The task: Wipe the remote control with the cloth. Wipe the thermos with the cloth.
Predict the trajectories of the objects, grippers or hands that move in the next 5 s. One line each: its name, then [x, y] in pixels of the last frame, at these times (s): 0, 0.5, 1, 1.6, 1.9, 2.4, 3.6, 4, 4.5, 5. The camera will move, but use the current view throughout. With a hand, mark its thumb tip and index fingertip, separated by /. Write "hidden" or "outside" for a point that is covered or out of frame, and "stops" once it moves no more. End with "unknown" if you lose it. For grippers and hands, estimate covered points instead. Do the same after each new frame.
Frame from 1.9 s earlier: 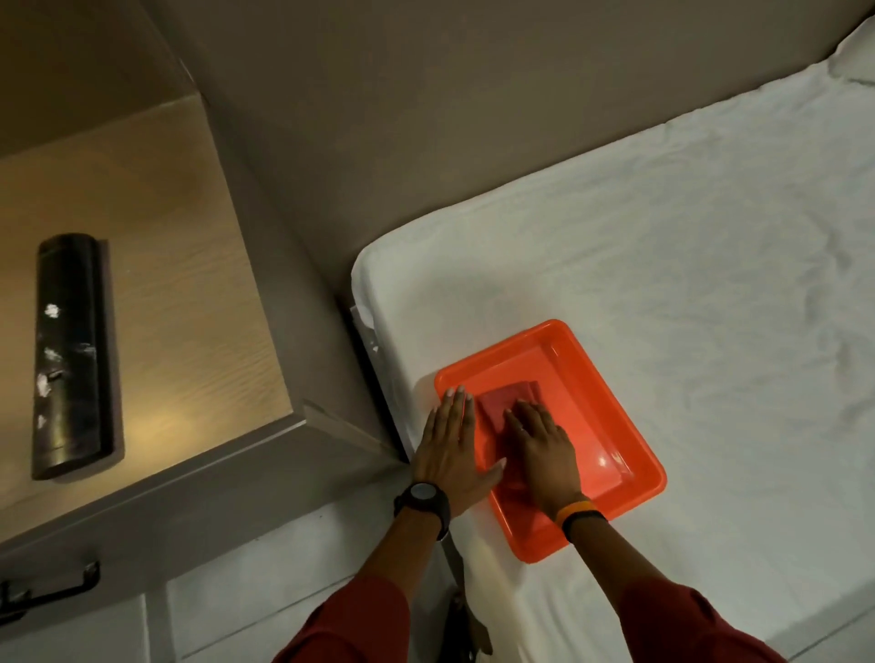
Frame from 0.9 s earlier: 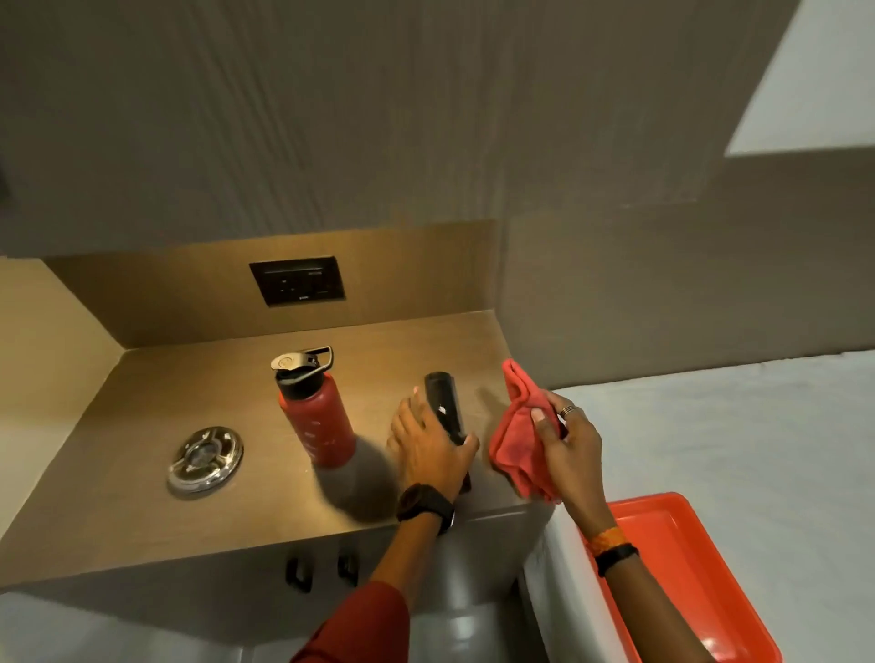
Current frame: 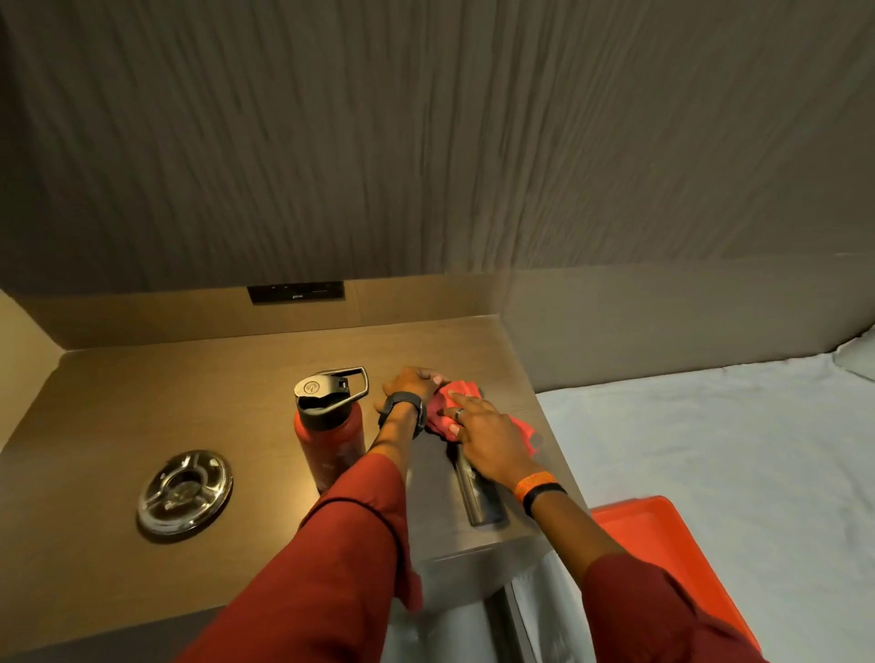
red cloth: [465, 411] [461, 426] [465, 449] [570, 621] [572, 543] [564, 532] [336, 437] [309, 461] [346, 479] [301, 484]
black remote control: [473, 481] [487, 490] [485, 509] [481, 480] [482, 483] [473, 458] stops
red thermos with black lid: [331, 435] [331, 435] [331, 435] [331, 435] [331, 435] [331, 435] [321, 410] [297, 411] [293, 450] [280, 447]
left hand: [440, 382]/[444, 384] [443, 401]/[447, 397] [461, 400]/[449, 404] [469, 440]/[474, 422] [462, 476]/[487, 451] [486, 431]/[490, 435] [332, 393]/[322, 360] [286, 395]/[289, 347] [293, 441]/[294, 404] [305, 440]/[270, 386]
right hand: [462, 427]/[445, 410] [472, 437]/[455, 423] [466, 469]/[455, 443] [547, 552]/[521, 548] [611, 511]/[583, 489] [597, 509]/[574, 493] [307, 457]/[348, 404] [289, 446]/[338, 392] [316, 441]/[314, 403] [328, 410]/[298, 404]

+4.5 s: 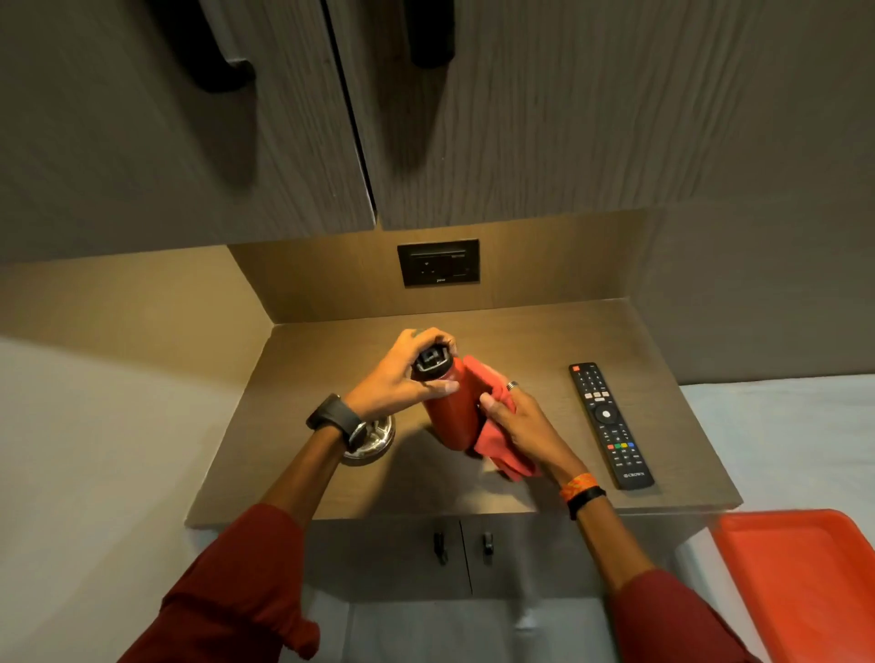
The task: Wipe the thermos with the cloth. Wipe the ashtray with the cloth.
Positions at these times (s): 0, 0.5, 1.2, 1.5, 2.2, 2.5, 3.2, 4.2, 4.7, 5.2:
red cloth: [498, 421] [461, 419] [487, 421] [492, 451] [495, 466] [502, 489] [452, 518] [376, 414] [408, 427] [433, 497]
red thermos with black lid: [448, 399] [440, 393] [472, 395] [477, 395] [470, 355] [483, 368] [483, 386] stops
left hand: [456, 385]/[455, 357] [471, 381]/[439, 341] [490, 390]/[479, 350] [486, 377]/[482, 344] [481, 332]/[477, 300] [490, 340]/[482, 311] [402, 391]/[381, 352] [368, 456]/[318, 391] [368, 453]/[330, 404] [395, 472]/[379, 432]
right hand: [468, 392]/[465, 363] [479, 366]/[453, 362] [511, 368]/[486, 365] [512, 392]/[496, 396] [456, 448]/[452, 423] [480, 513]/[451, 490] [483, 462]/[457, 461] [365, 454]/[336, 439] [373, 461]/[358, 429] [453, 495]/[431, 465]

